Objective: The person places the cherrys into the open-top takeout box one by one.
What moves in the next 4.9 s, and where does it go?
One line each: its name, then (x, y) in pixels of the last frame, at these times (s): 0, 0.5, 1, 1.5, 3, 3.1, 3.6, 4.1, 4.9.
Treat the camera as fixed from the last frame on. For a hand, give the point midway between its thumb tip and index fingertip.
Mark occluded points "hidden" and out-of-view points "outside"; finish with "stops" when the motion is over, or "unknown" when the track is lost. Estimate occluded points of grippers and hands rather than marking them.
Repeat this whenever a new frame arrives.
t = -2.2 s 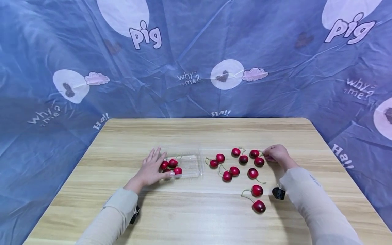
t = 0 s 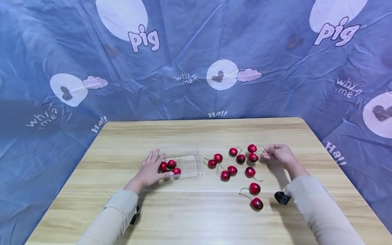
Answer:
pair of red cherries: (253, 153) (247, 149) (237, 150) (226, 152) (193, 152) (192, 152) (185, 153) (180, 153) (175, 154)
right hand: (271, 150) (264, 146) (255, 147) (243, 148) (210, 149) (208, 149) (200, 150) (195, 151) (189, 152)

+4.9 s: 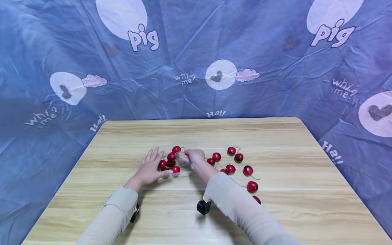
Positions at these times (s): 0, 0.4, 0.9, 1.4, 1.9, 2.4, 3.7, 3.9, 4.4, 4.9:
right hand: (188, 151) (186, 152) (184, 153) (185, 153) (187, 150) (195, 148) (227, 145) (233, 145) (244, 143) (249, 143)

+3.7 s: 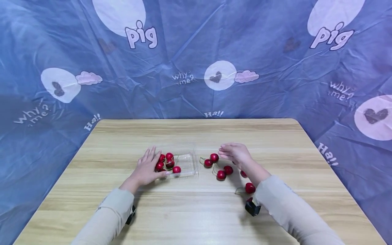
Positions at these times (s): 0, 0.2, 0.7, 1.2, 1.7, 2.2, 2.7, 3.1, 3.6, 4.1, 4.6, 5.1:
pair of red cherries: (234, 156) (234, 156) (234, 156) (234, 156) (234, 156) (234, 156) (234, 156) (233, 155) (232, 156) (232, 155) (232, 148) (220, 145)
right hand: (226, 147) (232, 147) (243, 145) (248, 145) (248, 148) (245, 148) (243, 149) (242, 151) (242, 151) (245, 149) (246, 142) (233, 138)

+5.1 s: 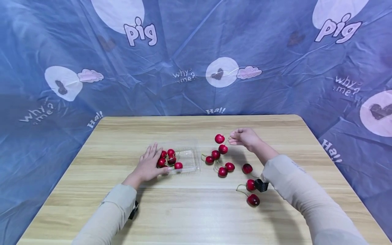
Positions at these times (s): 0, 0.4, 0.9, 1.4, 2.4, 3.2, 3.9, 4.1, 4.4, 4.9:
pair of red cherries: (222, 144) (212, 146) (199, 146) (191, 151) (186, 157) (184, 161) stops
right hand: (235, 136) (226, 137) (212, 138) (203, 143) (195, 149) (191, 151) (191, 152) (190, 151) (192, 151) (196, 147)

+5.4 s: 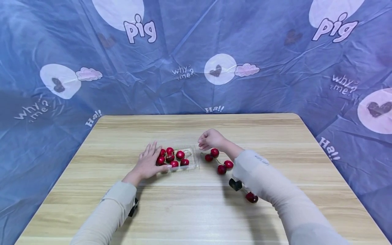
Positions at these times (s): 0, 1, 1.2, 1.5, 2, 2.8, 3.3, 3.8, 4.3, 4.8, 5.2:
pair of red cherries: (225, 167) (225, 167) (225, 167) (225, 167) (220, 165) (218, 163) (214, 160) (206, 157) (199, 153) (193, 152) (188, 152)
right hand: (202, 143) (215, 149) (216, 152) (216, 157) (217, 159) (218, 154) (215, 150) (207, 146) (202, 142) (197, 141) (192, 140)

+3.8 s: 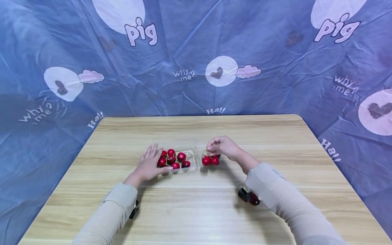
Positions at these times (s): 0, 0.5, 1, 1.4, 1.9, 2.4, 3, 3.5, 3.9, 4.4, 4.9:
pair of red cherries: (211, 161) (203, 157) (197, 156) (192, 156) (189, 159) stops
right hand: (211, 150) (205, 145) (201, 144) (195, 144) (192, 147) (191, 149) (189, 148) (191, 146) (195, 143) (202, 143) (211, 146)

